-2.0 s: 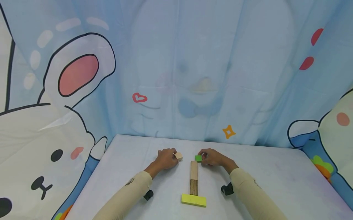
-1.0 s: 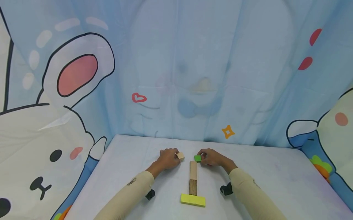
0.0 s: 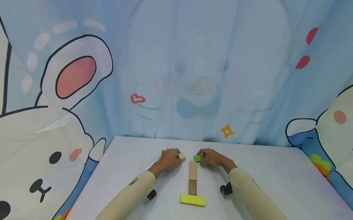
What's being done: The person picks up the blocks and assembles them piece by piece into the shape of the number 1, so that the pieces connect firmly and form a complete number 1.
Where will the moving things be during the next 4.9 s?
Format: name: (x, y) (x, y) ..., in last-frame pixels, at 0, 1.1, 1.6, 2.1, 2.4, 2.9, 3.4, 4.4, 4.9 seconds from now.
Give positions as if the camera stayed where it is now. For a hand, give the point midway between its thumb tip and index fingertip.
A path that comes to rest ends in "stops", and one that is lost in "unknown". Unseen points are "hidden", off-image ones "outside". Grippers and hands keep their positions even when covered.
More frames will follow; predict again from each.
plain wooden cube: (182, 157) (183, 156) (185, 156) (186, 157) (186, 157) (187, 157) stops

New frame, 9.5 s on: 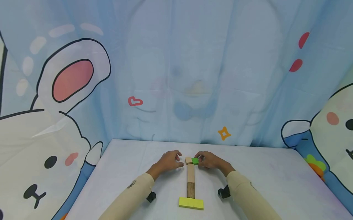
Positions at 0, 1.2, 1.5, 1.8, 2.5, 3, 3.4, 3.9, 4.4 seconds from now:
left hand: (192, 158) (187, 161) (184, 162) (180, 162) (172, 166) stops

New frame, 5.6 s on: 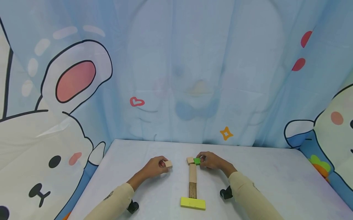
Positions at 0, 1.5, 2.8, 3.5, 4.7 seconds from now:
plain wooden cube: (168, 164) (176, 162) (178, 162) (178, 161) (181, 162)
left hand: (179, 164) (186, 162) (189, 162) (188, 162) (191, 163)

